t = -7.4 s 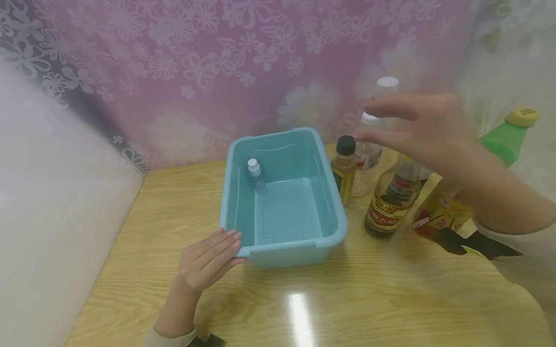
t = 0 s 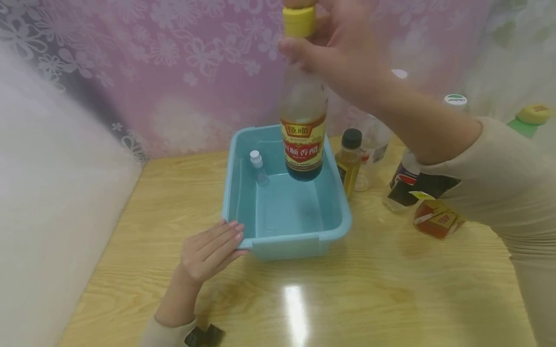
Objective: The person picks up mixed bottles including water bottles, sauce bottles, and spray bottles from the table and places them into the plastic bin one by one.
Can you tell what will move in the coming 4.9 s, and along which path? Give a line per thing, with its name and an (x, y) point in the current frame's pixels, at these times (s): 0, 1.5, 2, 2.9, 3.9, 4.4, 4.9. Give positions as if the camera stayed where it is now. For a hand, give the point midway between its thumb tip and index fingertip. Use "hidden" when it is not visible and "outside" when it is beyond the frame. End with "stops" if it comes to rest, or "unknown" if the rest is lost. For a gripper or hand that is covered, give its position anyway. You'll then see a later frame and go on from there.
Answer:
yellow-capped vinegar bottle: (302, 114) (283, 148) (279, 152) stops
right hand: (287, 28) (273, 98) (271, 109) (270, 110) (293, 101) (320, 117) (340, 125)

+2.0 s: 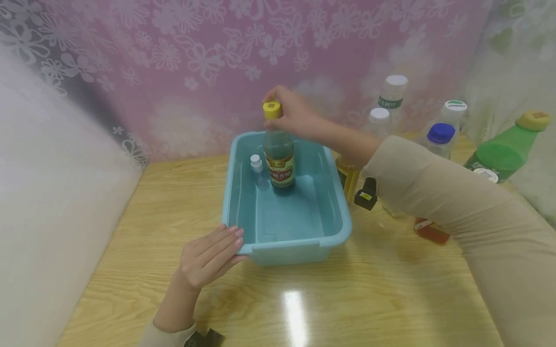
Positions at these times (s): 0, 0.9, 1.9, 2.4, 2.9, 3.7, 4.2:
right hand: (272, 114) (270, 114) (293, 106) (320, 122) (340, 130) (346, 145) (347, 146)

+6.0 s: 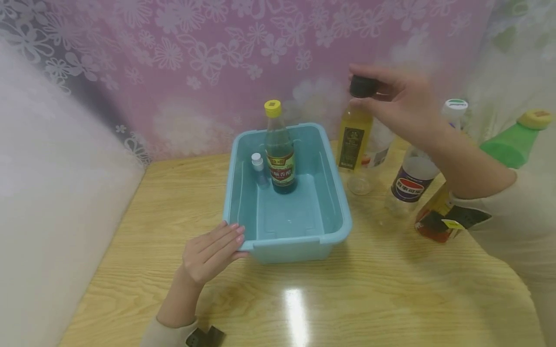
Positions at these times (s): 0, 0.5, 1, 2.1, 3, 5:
black-capped olive oil bottle: (354, 131) (348, 107) (320, 106) (307, 135) (305, 157) (305, 156)
right hand: (356, 89) (346, 60) (315, 60) (303, 107) (302, 132) (346, 159)

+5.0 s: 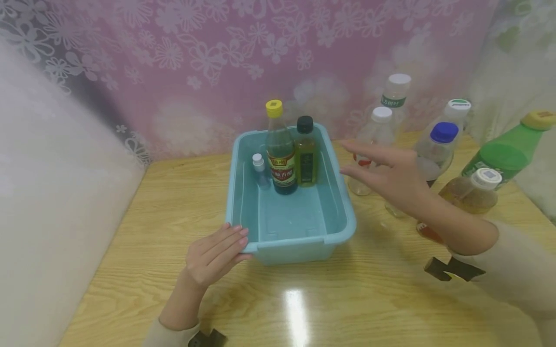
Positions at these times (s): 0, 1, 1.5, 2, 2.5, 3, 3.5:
white-capped amber cooking wine bottle: (462, 199) (462, 199) (462, 199) (462, 199) (462, 199) (456, 208) (452, 211)
right hand: (348, 161) (403, 187) (443, 194) (474, 188) (475, 183) (480, 181) (477, 179)

